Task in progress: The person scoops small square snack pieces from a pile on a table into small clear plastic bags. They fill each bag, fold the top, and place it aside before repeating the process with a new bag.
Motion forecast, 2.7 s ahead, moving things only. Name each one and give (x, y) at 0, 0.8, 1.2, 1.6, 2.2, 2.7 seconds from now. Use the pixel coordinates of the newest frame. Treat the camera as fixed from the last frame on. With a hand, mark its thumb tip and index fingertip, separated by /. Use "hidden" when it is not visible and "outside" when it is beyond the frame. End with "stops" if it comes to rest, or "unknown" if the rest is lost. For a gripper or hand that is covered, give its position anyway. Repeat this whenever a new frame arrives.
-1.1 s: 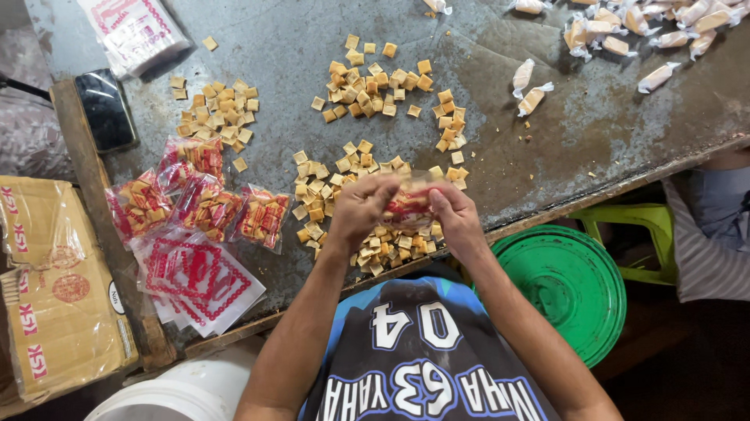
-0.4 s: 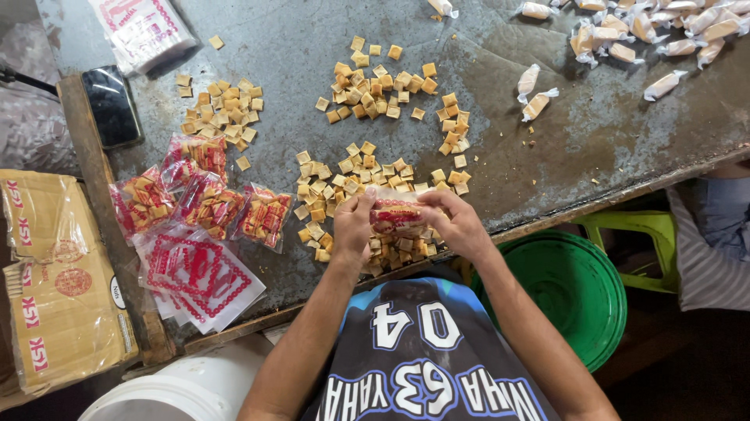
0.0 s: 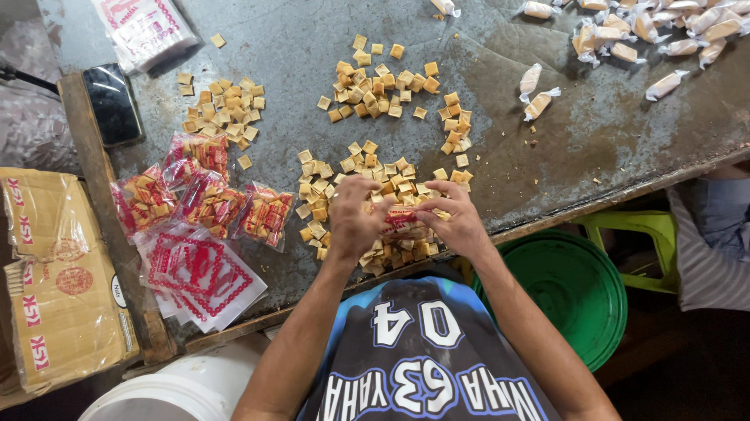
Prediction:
clear red-printed bag of square snacks: (402, 220) (403, 218) (383, 215) (188, 162) (168, 197) (158, 196)
left hand: (390, 195)/(380, 186) (396, 215)/(395, 214) (372, 209)/(376, 213) (164, 158)/(170, 162) (140, 205)/(141, 207) (236, 195)/(234, 189)
right hand: (417, 215)/(418, 206) (411, 205)/(409, 202) (406, 203)/(407, 201) (435, 207)/(434, 208) (428, 216)/(428, 218) (421, 213)/(423, 209)

